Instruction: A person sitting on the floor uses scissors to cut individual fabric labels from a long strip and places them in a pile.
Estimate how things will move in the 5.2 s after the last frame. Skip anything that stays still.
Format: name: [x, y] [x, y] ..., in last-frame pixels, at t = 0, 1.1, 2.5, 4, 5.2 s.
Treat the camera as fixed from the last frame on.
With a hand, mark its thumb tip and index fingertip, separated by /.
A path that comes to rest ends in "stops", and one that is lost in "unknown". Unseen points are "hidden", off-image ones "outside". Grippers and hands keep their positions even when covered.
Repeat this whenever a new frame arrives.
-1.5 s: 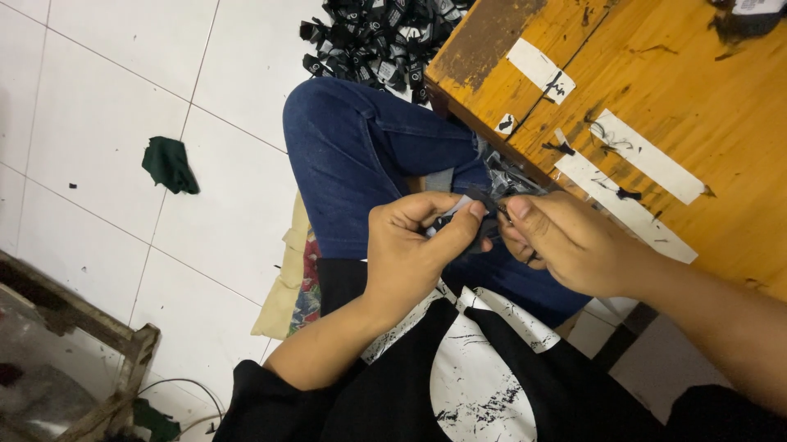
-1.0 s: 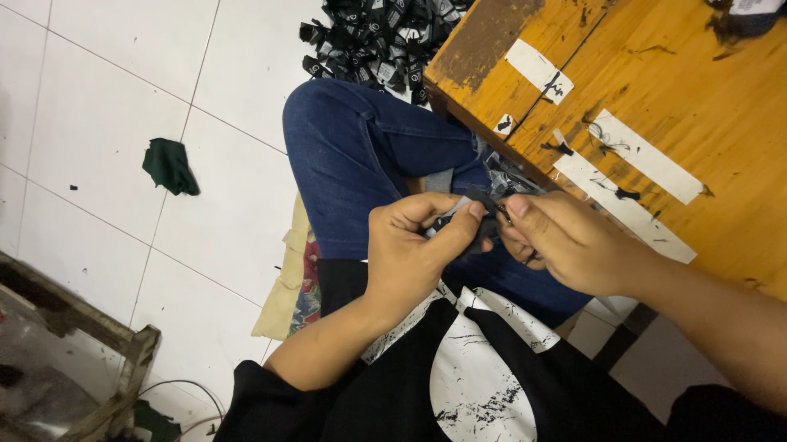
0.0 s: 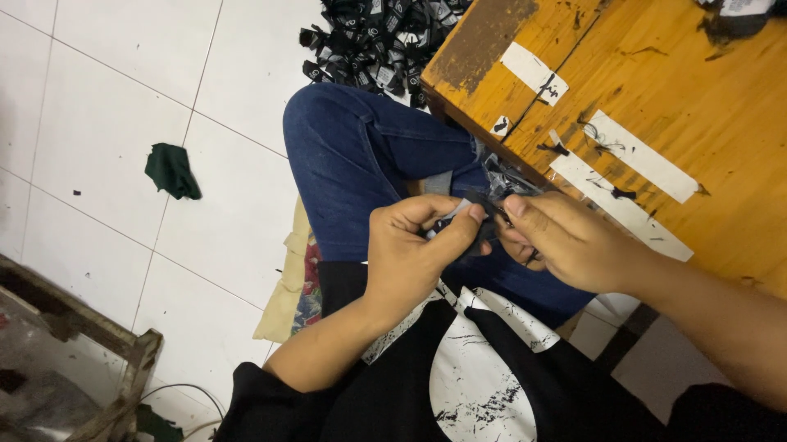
small black scissors: [500, 210] [497, 212] [505, 200] [556, 207] [512, 194]
left hand: [486, 212]/[485, 211] [489, 220]/[492, 216] [481, 214]/[481, 210] [460, 188]/[477, 209] [479, 219]/[478, 217]
right hand: [514, 196]/[538, 263] [509, 195]/[534, 261] [510, 184]/[539, 253] [495, 208]/[497, 200] [523, 194]/[527, 242]

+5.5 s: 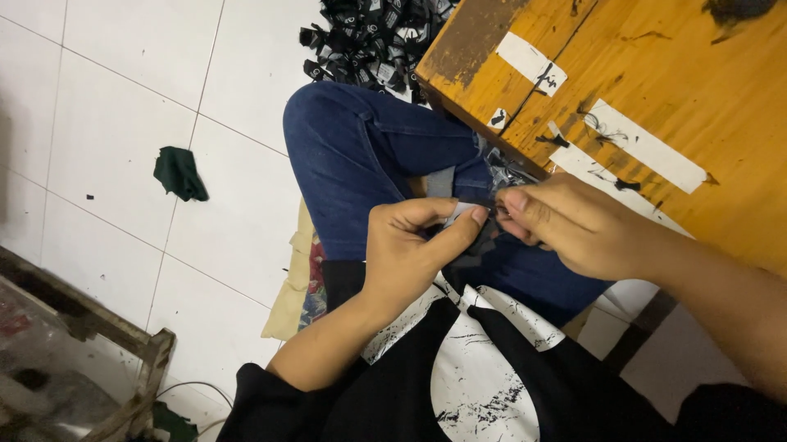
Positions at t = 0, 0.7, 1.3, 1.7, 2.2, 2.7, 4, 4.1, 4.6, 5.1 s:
black and white fabric label strip: [471, 226] [470, 232] [471, 233] [472, 233] [473, 233] [475, 234] stops
small black scissors: [500, 200] [489, 211] [490, 211] [490, 212] [489, 212] [489, 212] [493, 217] stops
left hand: [475, 220]/[479, 213] [476, 225]/[477, 219] [475, 228]/[475, 224] [476, 228]/[477, 224] [477, 230]/[477, 229] [482, 232]/[482, 228] [488, 236]/[486, 237] [486, 236]/[488, 235] [487, 237]/[489, 239] [483, 236]/[482, 238]
right hand: [511, 199]/[521, 247] [505, 202]/[537, 252] [505, 204]/[543, 251] [506, 203]/[539, 251] [505, 203]/[538, 250] [504, 202]/[533, 251] [503, 205]/[543, 253] [504, 206]/[539, 253] [504, 208]/[539, 256] [506, 205]/[549, 254]

